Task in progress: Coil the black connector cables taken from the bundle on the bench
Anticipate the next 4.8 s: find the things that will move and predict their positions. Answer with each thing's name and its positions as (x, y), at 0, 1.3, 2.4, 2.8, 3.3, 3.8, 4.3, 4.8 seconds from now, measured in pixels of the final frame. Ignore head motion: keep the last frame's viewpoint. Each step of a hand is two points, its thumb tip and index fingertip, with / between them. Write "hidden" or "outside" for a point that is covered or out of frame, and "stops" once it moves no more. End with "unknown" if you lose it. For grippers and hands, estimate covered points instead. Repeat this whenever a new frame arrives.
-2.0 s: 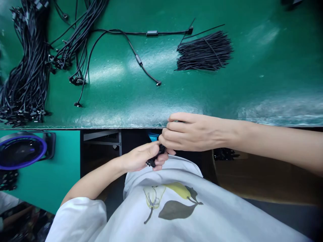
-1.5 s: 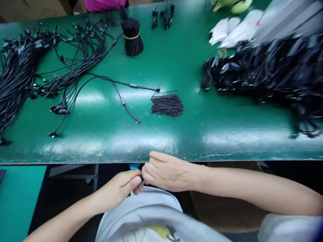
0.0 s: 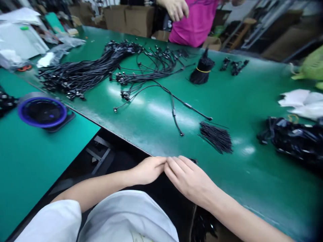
black connector cable: (174, 163) (150, 168) (164, 151) (182, 157) (192, 147) (188, 147) (187, 148) (173, 149)
black twist tie: hidden (152, 164) (172, 157) hidden hidden hidden hidden hidden
left hand: (168, 165)/(173, 168) (146, 137)/(164, 159) (168, 147)/(169, 149) (180, 153)/(180, 167) (179, 150)/(175, 156) (179, 141)/(174, 154) (176, 144)/(176, 157) (171, 147)/(169, 160)
right hand: (172, 170)/(166, 165) (160, 164)/(160, 169) (180, 154)/(176, 164) (189, 136)/(186, 140) (207, 134)/(203, 133) (199, 138)/(188, 142) (187, 139)/(186, 138) (179, 146)/(175, 139)

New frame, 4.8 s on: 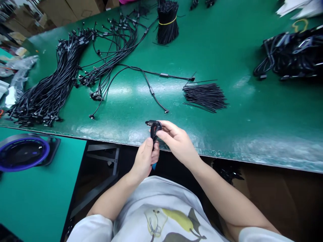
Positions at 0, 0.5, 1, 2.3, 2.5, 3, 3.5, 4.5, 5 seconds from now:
black connector cable: (154, 136) (156, 143) (146, 125) (143, 126) (140, 122) (137, 127) (140, 128) (152, 143) (152, 136)
left hand: (150, 136)/(156, 148) (151, 142)/(156, 158) (139, 119)/(152, 129) (137, 112)/(141, 112) (132, 113)/(142, 110) (133, 118)/(138, 120) (136, 122)/(145, 121) (144, 140)/(163, 155) (149, 135)/(152, 153)
right hand: (156, 132)/(152, 125) (169, 120)/(164, 118) (154, 149)/(154, 144) (145, 143)/(154, 138) (154, 136)/(154, 134) (151, 141)/(155, 140) (154, 138)/(154, 143) (157, 129)/(155, 132) (152, 133)/(156, 133)

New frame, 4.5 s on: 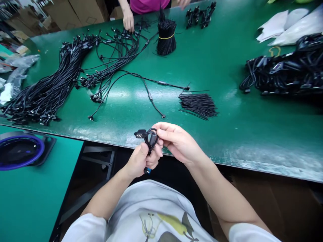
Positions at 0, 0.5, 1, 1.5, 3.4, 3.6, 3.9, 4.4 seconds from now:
black connector cable: (150, 145) (150, 138) (153, 137) (155, 134) hidden hidden hidden hidden
black connector cable: (131, 74) (131, 74) (131, 74) (131, 74) (131, 74) (131, 74) (131, 74) (139, 71)
left hand: (143, 142)/(159, 156) (147, 137)/(149, 154) (155, 133)/(160, 146) (157, 131)/(159, 145) unknown
right hand: (155, 131)/(153, 135) (150, 135)/(154, 135) (155, 123)/(159, 135) (154, 117)/(159, 131) unknown

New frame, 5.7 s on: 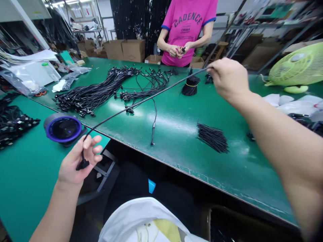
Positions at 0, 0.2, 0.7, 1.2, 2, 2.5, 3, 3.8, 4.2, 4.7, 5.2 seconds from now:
black connector cable: (164, 90) (132, 115) (155, 147) (163, 151) (163, 154) (172, 162) (168, 163) (170, 176) (168, 149) (175, 153) (178, 162)
left hand: (85, 140)/(84, 147) (113, 136)/(113, 136) (137, 144)/(144, 149) (165, 154)/(169, 156) (163, 147)/(166, 156) (177, 163)/(173, 174) (180, 157)/(178, 166) (178, 168)/(174, 176) (182, 145)/(179, 153) (185, 149)/(189, 152) (180, 158)/(181, 164)
right hand: (208, 73)/(202, 77) (189, 134)/(182, 134) (198, 147)/(195, 144) (178, 164)/(178, 172) (182, 135)/(179, 146) (193, 132)/(179, 140) (193, 125)/(180, 136) (185, 172)/(186, 174) (226, 138)/(223, 139) (187, 156)/(183, 157) (182, 168)/(173, 163)

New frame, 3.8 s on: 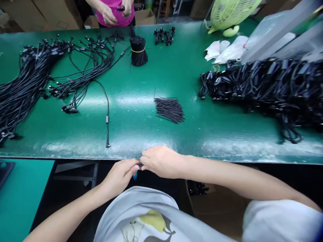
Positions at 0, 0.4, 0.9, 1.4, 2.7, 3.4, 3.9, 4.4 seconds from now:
black connector cable: (139, 165) (131, 138) (135, 141) (131, 158) (108, 169) (134, 142) outside hidden
black connector cable: (101, 85) (101, 85) (101, 85) (101, 85) (101, 85) (101, 85) (101, 85) (99, 93)
left hand: (136, 164)/(135, 173) (130, 140)/(133, 148) (133, 144)/(142, 142) (129, 159)/(136, 160) (97, 157)/(114, 168) (132, 160)/(128, 140) unknown
right hand: (143, 166)/(147, 164) (177, 107)/(176, 109) (139, 148)/(137, 150) (134, 168)/(128, 163) (112, 168)/(120, 165) (124, 154)/(126, 153) (315, 75)/outside (291, 59)/(270, 58)

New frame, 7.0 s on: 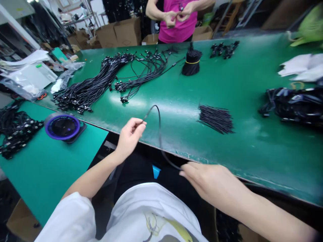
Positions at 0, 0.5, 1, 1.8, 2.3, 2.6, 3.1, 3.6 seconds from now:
black connector cable: (161, 145) (212, 111) (171, 148) (152, 124) (165, 140) (167, 146) (168, 152) (164, 161)
left hand: (143, 127)/(143, 127) (133, 127)/(135, 128) (154, 135)/(157, 136) (134, 125)/(140, 124) (161, 137)/(163, 151) (164, 142)/(169, 147) (169, 153)/(170, 167) (169, 150)/(170, 163)

